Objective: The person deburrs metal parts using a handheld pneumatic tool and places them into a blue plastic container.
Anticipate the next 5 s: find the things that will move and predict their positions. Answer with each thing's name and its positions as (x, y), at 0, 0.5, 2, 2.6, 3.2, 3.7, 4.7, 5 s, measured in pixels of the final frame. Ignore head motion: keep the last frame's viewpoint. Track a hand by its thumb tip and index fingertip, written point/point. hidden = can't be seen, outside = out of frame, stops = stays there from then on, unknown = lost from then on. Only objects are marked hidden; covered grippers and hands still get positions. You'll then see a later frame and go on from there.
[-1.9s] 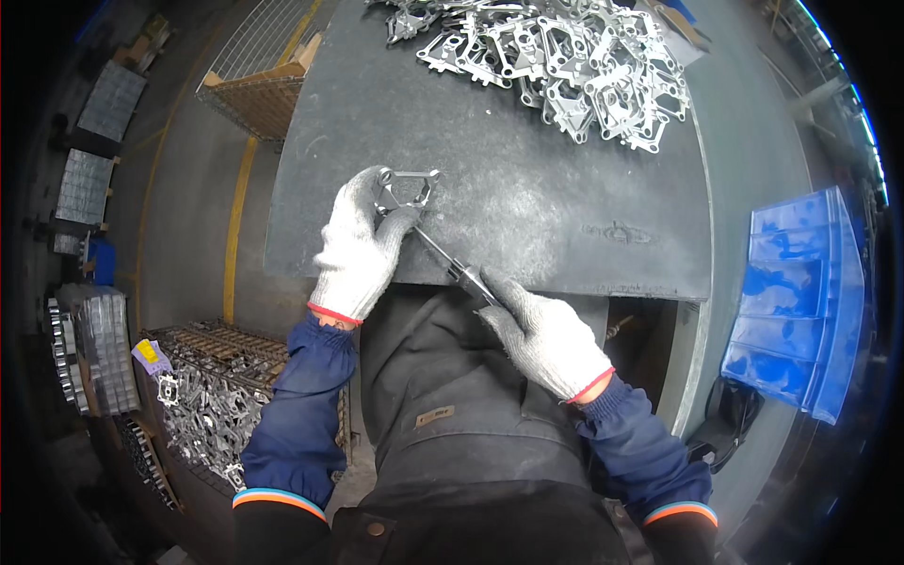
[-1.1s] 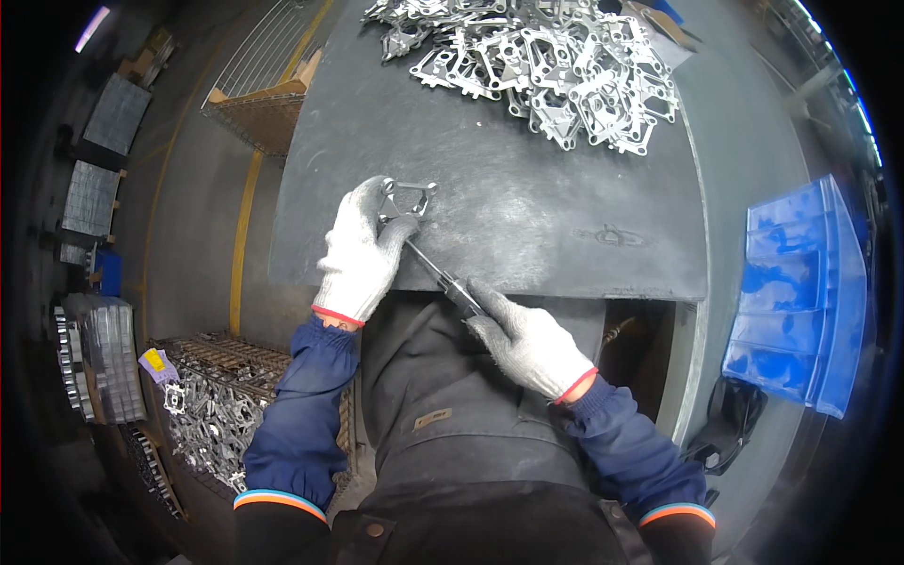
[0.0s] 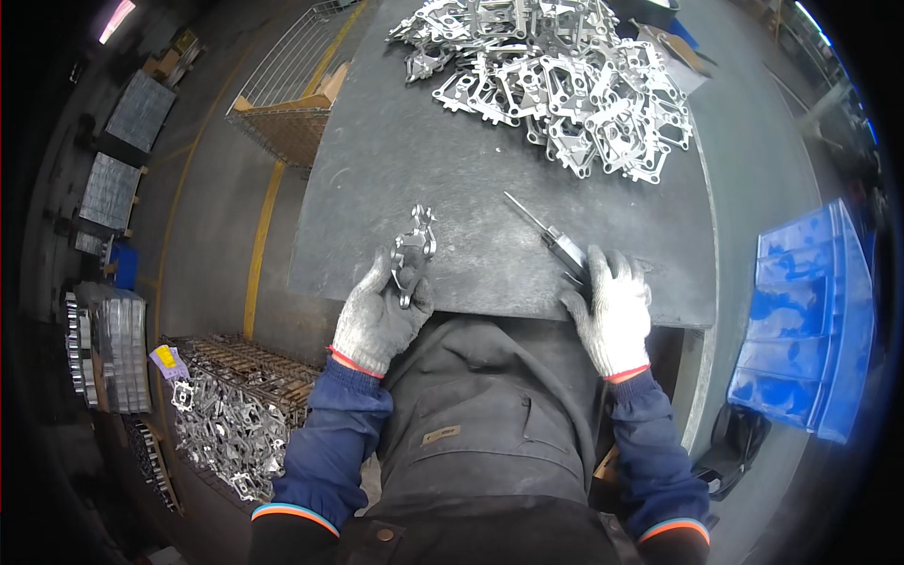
pneumatic deburring tool: (566, 251) (576, 262) (558, 252) (552, 278) (532, 328) (508, 314) (532, 333) (533, 337)
silver cast metal bracket: (414, 254) (456, 270) hidden hidden hidden hidden hidden hidden
silver cast metal bracket: (620, 141) (620, 141) (620, 141) (594, 171) (458, 222) (458, 228) (394, 291) (424, 268)
left hand: (377, 251)/(397, 247) (445, 301)/(438, 268) (532, 117)/(533, 107) (579, 175)/(584, 156) (459, 218)/(453, 206) (458, 222)/(454, 207) (379, 305)/(365, 268) (424, 236)/(408, 210)
right hand: (568, 295)/(592, 251) (506, 298)/(495, 282) (560, 290)/(586, 246) (558, 325)/(574, 292) (541, 364)/(551, 310) (510, 343)/(522, 300) (530, 364)/(548, 319) (531, 369)/(551, 320)

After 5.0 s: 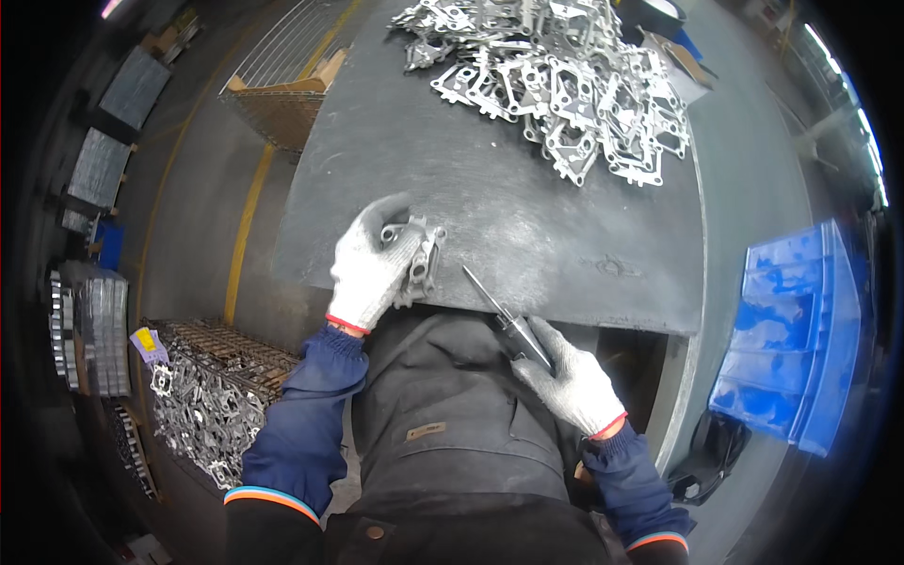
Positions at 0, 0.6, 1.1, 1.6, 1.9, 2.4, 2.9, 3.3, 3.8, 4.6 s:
pneumatic deburring tool: (520, 335) (490, 327) (480, 326) (474, 327) (473, 324) (483, 327) (511, 330) (523, 321) (502, 311) (497, 321)
silver cast metal bracket: (415, 258) (437, 223) (435, 221) (436, 220) (430, 226) (421, 232) (387, 235) (409, 248) (422, 243) (415, 243)
left hand: (416, 226)/(401, 198) (450, 223)/(450, 190) (458, 221)/(455, 192) (458, 219)/(453, 189) (451, 216)/(443, 190) (435, 212)/(433, 187) (378, 202)/(380, 185) (437, 229)/(438, 207) (452, 234)/(450, 215) (444, 235)/(445, 204)
right hand: (517, 366)/(539, 318) (485, 359)/(504, 310) (484, 353)/(495, 312) (480, 351)/(486, 308) (482, 355)/(488, 313) (489, 354)/(496, 317) (508, 358)/(524, 314) (522, 351)/(540, 298) (502, 343)/(513, 299) (498, 349)/(511, 308)

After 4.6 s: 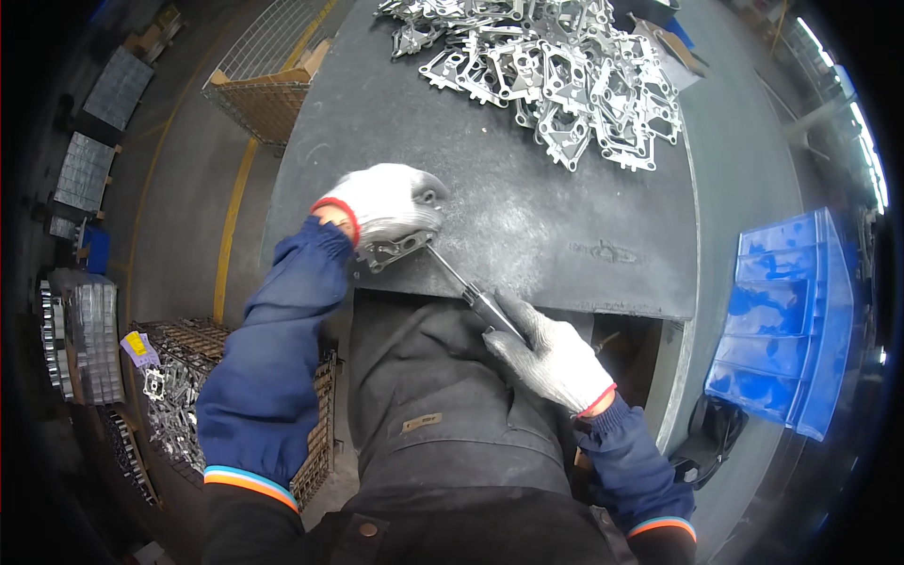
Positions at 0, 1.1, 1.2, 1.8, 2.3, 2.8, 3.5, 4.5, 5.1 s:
pneumatic deburring tool: (489, 311) (531, 312) (530, 313) (512, 328) (503, 322) (523, 332) (540, 330) (504, 309) (494, 317)
silver cast metal bracket: (403, 233) (413, 246) (412, 248) (432, 255) (436, 252) (416, 248) (439, 230) stops
left hand: (432, 224)/(432, 192) (399, 245)/(404, 194) (405, 246)/(415, 198) (418, 259)/(452, 227) (416, 261)/(455, 230) (400, 258)/(394, 188) (444, 216)/(437, 197) (448, 219)/(443, 199) (441, 217)/(439, 196)
right hand: (492, 340)/(502, 296) (532, 343)/(547, 302) (531, 343)/(547, 301) (513, 363)/(532, 312) (514, 348)/(520, 304) (524, 365)/(540, 316) (542, 358)/(558, 312) (508, 335)/(518, 293) (501, 342)/(512, 305)

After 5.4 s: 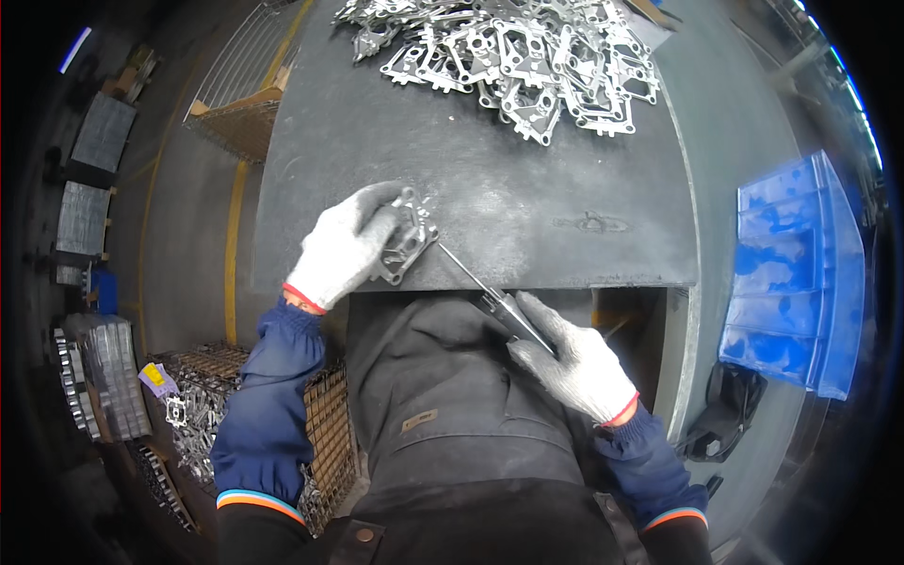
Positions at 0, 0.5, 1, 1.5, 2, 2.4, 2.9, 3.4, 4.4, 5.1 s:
pneumatic deburring tool: (513, 318) (517, 316) (504, 312) (504, 311) (525, 321) (542, 252) (524, 217) stops
silver cast metal bracket: (404, 236) (438, 224) (442, 218) (443, 219) (398, 223) (377, 238) (404, 245) (516, 276) (533, 273) (847, 311)
left hand: (392, 215)/(394, 193) (448, 212)/(447, 190) (441, 206)/(442, 185) (446, 206)/(447, 183) (389, 193)/(396, 177) (341, 220)/(352, 206) (367, 234)/(386, 229) (477, 247)/(486, 230) (487, 264)/(495, 238) (502, 120)/(480, 106)
right hand: (514, 350)/(528, 296) (520, 358)/(532, 292) (518, 345)/(522, 294) (519, 343)/(521, 292) (530, 354)/(542, 297) (542, 282)/(561, 242) (539, 260)/(547, 212) (522, 288)/(537, 245) (550, 291)/(554, 253) (838, 330)/(849, 319)

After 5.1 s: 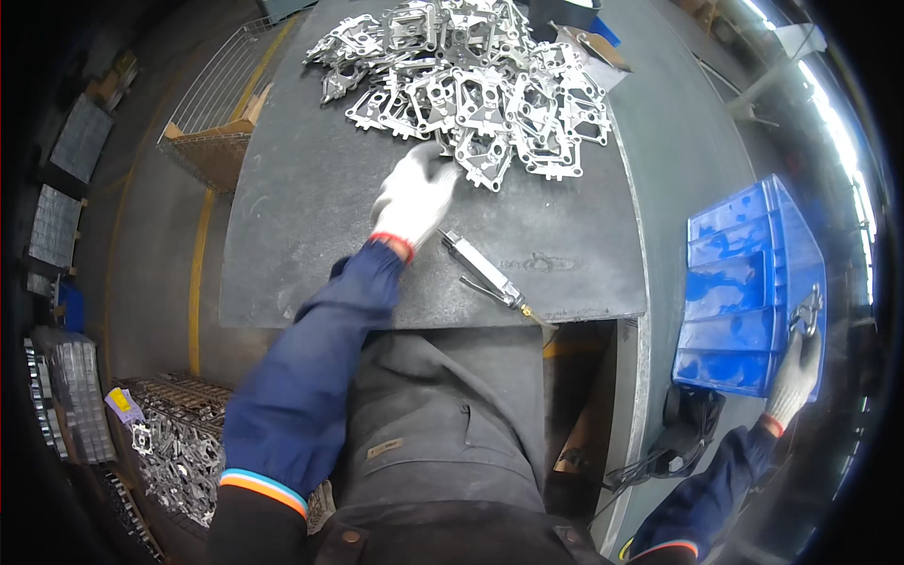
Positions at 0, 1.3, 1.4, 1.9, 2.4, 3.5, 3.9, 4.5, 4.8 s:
pneumatic deburring tool: (480, 268) (468, 276) (459, 290) (425, 330) (432, 313) (431, 341) (422, 342) stops
silver cast metal bracket: (482, 158) (357, 229) (348, 237) (364, 243) (363, 242) (370, 260) stops
left hand: (451, 165)/(431, 150) (353, 252)/(346, 205) (351, 259)/(336, 214) (359, 269)/(358, 224) (359, 271)/(357, 225) (384, 251)/(378, 236) (383, 248)/(377, 233) (379, 246)/(373, 232) (376, 246)/(372, 232)
right hand: (798, 333)/(809, 321) (479, 325)/(496, 275) (484, 329)/(492, 286) (451, 362)/(462, 307) (457, 337)/(466, 292) (453, 375)/(463, 319) (449, 371)/(450, 323) stops

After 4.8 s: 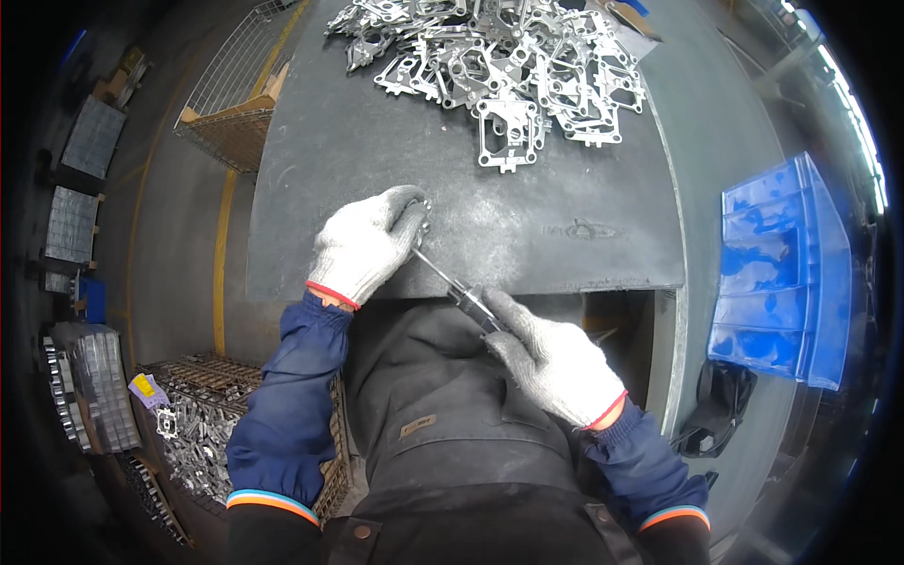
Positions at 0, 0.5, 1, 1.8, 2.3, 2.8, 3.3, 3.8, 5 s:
pneumatic deburring tool: (475, 309) (485, 317) (475, 316) (484, 307) (494, 287) (485, 285) (484, 284) (518, 285) (514, 290)
silver cast metal bracket: (412, 226) (400, 235) (396, 240) (407, 236) (400, 240) (399, 240) (401, 238) (389, 232) (429, 248)
left hand: (416, 211)/(411, 197) (402, 204)/(400, 194) (392, 208)/(391, 197) (411, 212)/(406, 198) (405, 211)/(400, 200) (399, 209)/(395, 196) (408, 209)/(404, 199) (394, 250)/(376, 212) (440, 236)/(421, 230)
right hand: (494, 342)/(494, 289) (496, 355)/(503, 301) (482, 350)/(491, 296) (495, 340)/(499, 295) (502, 319)/(507, 274) (498, 312)/(500, 273) (498, 308)/(495, 276) (523, 319)/(534, 271) (531, 325)/(533, 276)

